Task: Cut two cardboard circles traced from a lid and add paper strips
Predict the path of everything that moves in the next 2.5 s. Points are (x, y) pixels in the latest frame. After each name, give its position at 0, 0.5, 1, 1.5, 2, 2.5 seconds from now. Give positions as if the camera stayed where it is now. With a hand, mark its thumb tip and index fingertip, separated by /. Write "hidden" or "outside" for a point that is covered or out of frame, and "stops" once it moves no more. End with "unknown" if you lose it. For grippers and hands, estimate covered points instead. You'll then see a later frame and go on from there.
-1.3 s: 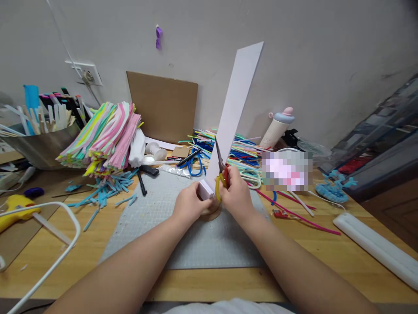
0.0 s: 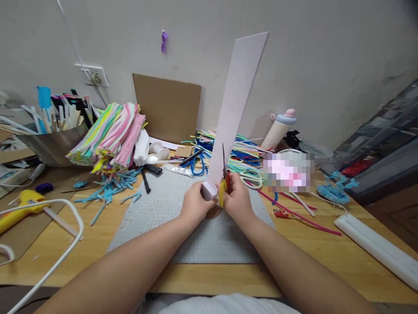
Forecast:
yellow-handled scissors: (224, 178) (242, 211) (230, 213) (227, 210) stops
right hand: (218, 186)/(221, 182) (236, 217)/(243, 212) (224, 215)/(237, 217) (222, 212)/(236, 214) (223, 212)/(234, 216) (221, 212)/(237, 213)

